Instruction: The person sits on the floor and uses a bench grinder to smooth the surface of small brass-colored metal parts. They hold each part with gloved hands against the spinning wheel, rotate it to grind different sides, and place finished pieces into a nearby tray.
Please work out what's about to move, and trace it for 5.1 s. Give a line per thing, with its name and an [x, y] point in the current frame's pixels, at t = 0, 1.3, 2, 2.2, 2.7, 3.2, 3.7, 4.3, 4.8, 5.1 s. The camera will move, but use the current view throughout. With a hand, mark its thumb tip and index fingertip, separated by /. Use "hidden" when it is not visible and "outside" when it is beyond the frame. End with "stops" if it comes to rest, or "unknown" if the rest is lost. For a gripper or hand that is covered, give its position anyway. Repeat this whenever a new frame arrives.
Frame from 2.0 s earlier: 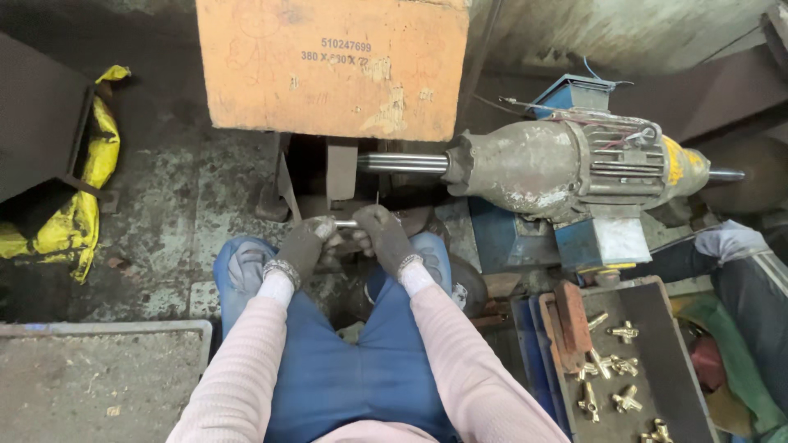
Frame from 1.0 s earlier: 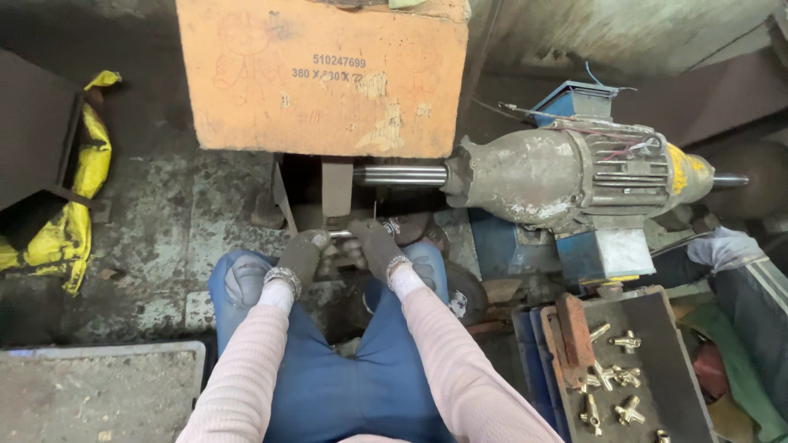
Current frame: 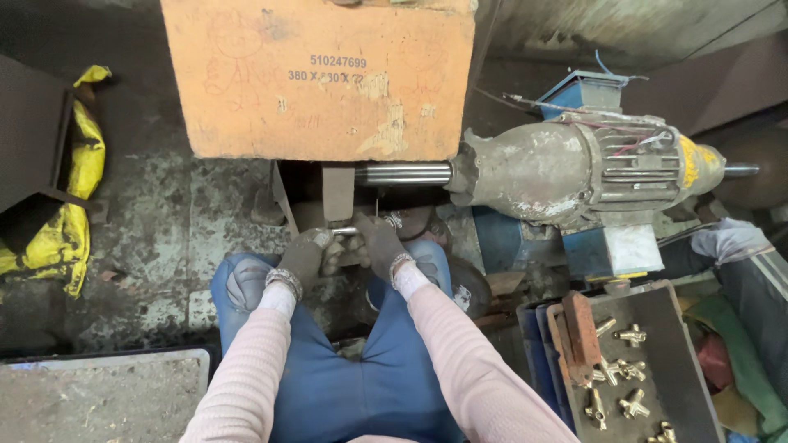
right hand: [356, 218]/[354, 229] [349, 222]/[350, 227] [355, 226]/[354, 223] [356, 218]/[353, 226] [355, 235]/[355, 218] [353, 221]/[352, 226] stops

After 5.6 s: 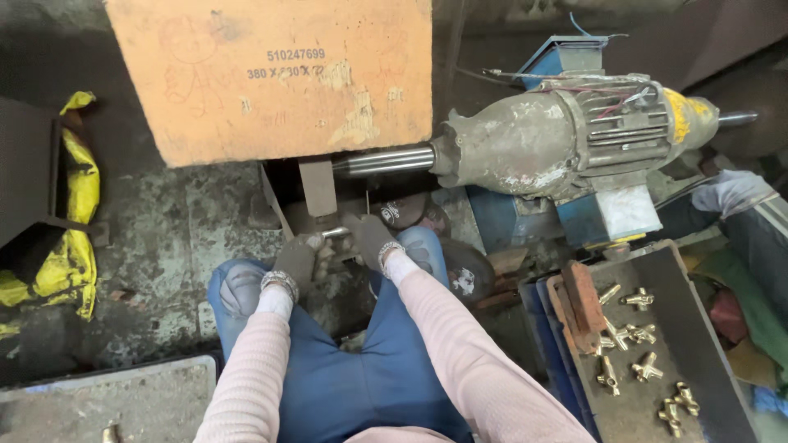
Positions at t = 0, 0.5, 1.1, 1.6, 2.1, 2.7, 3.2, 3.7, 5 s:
short steel rod: [335, 233] [369, 306] [395, 402] [402, 369] [403, 291] [399, 288] [390, 296] [347, 370] [432, 376]
brass valve fitting: [111, 436] [111, 436] [111, 436] [111, 436] hidden hidden hidden [258, 408] [361, 409]
left hand: [319, 236]/[329, 245] [334, 276]/[357, 270] [363, 345]/[386, 326] [345, 336]/[379, 316] [96, 382]/[100, 375] [148, 382]/[150, 382] [142, 406]/[142, 395] [213, 381]/[224, 340] [312, 391]/[302, 326]
right hand: [344, 231]/[342, 233] [368, 326]/[371, 320] [396, 407]/[414, 382] [403, 387]/[418, 356] [412, 296]/[405, 289] [408, 287]/[402, 286] [399, 300]/[391, 300] [354, 382]/[357, 352] [438, 376]/[434, 359]

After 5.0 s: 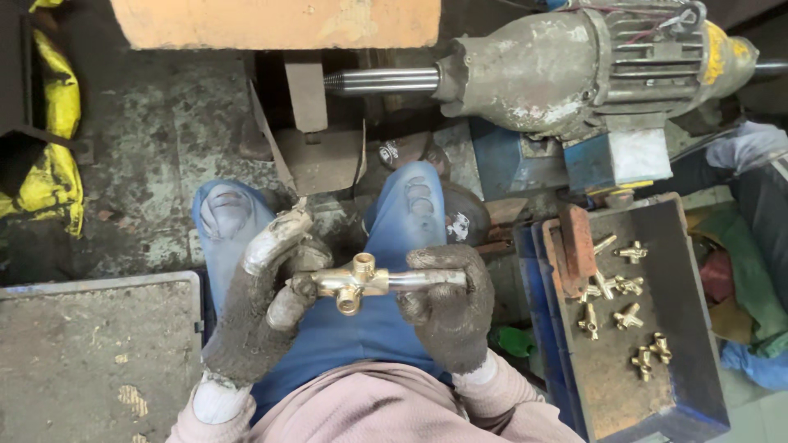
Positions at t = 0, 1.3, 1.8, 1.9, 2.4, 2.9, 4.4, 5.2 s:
short steel rod: [426, 281] [382, 207] [337, 158] [341, 156] [333, 161] [366, 182] [339, 160] [343, 162]
brass valve fitting: [352, 283] [324, 207] [302, 159] [305, 155] [305, 158] [311, 184] [308, 152] [314, 152]
reddish-brown polishing compound bar: [577, 241] [553, 242] [331, 165] [327, 166] [348, 149] [572, 230] [577, 245] [577, 245]
left hand: [305, 283]/[298, 224] [299, 202]/[287, 174] [280, 144]/[286, 147] [283, 144]/[285, 143] [288, 140]/[291, 143] [287, 163]/[285, 147] [282, 142]/[293, 146] [290, 142]/[304, 151]
right hand: [432, 279]/[429, 266] [557, 218]/[553, 226] [331, 189]/[336, 160] [324, 191]/[338, 167] [337, 160]/[364, 143] [551, 223]/[584, 223] [345, 150]/[344, 148] [353, 143]/[346, 155]

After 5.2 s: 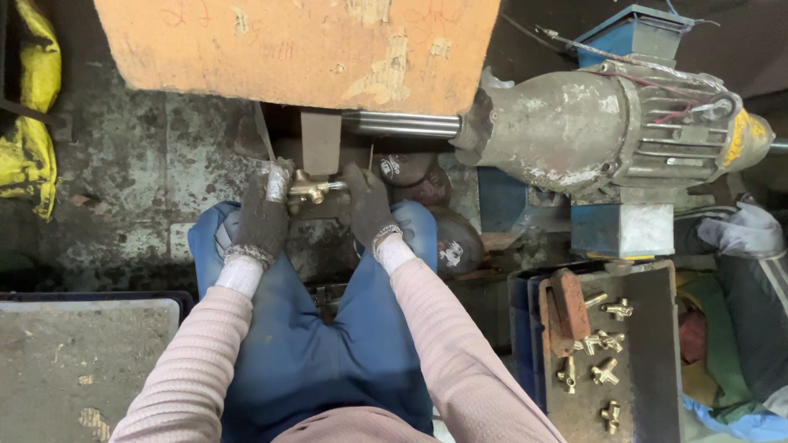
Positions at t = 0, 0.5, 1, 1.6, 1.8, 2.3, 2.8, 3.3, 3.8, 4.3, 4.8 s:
short steel rod: [339, 186] [341, 192] [340, 186] [399, 365] [395, 390] [400, 342] [331, 305] [310, 186] [313, 178] [309, 178] [317, 177]
brass valve fitting: [309, 190] [313, 196] [313, 191] [325, 345] [323, 354] [367, 307] [361, 300] [343, 186] stops
left hand: [283, 168]/[297, 175] [283, 178]/[298, 179] [282, 170]/[291, 171] [257, 332]/[302, 276] [265, 321]/[315, 285] [320, 349]/[304, 249] [319, 290]/[318, 246] [295, 181]/[290, 159] [293, 165]/[298, 159] [290, 154]/[301, 160] [296, 154]/[306, 164]
right hand: [351, 168]/[342, 177] [353, 175]/[344, 180] [343, 172]/[342, 176] [406, 382]/[401, 340] [393, 414]/[405, 348] [361, 332]/[362, 294] [365, 316]/[375, 278] [359, 191]/[356, 174] [359, 182]/[355, 172] [351, 179]/[351, 178] [348, 183]/[343, 185]

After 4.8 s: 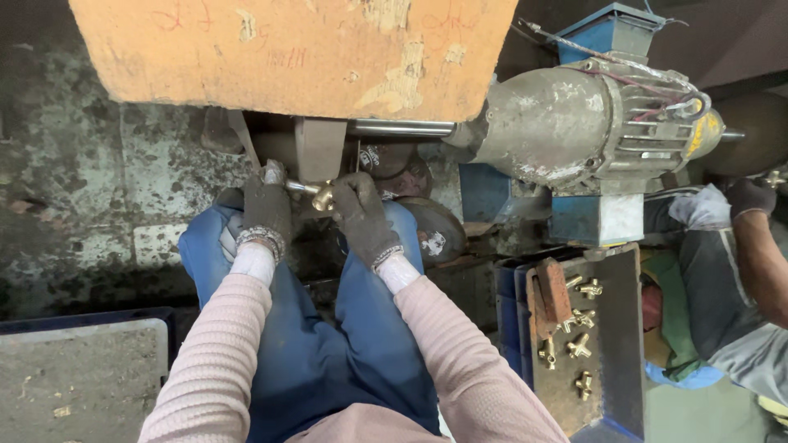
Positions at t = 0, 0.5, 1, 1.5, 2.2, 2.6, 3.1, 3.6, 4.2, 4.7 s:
short steel rod: [297, 186] [287, 193] [311, 395] [313, 279] [284, 188] [286, 193] [282, 196] [281, 200] [291, 197] [291, 198]
brass valve fitting: [321, 196] [316, 204] [394, 387] [356, 282] [321, 191] [318, 193] [314, 197] [314, 201] [320, 194] [322, 194]
left hand: [273, 163]/[284, 172] [267, 167]/[276, 191] [294, 416]/[305, 331] [289, 269]/[292, 236] [267, 168]/[277, 174] [268, 188]/[259, 166] [263, 185]/[260, 172] [260, 175]/[267, 182] [276, 198]/[262, 173] [275, 192]/[265, 174]
right hand: [334, 195]/[329, 197] [331, 217]/[324, 201] [400, 404]/[401, 353] [367, 292]/[358, 280] [341, 195]/[333, 180] [338, 188]/[329, 187] [334, 186]/[326, 189] [332, 194]/[331, 190] [339, 202]/[334, 183] [336, 204]/[335, 186]

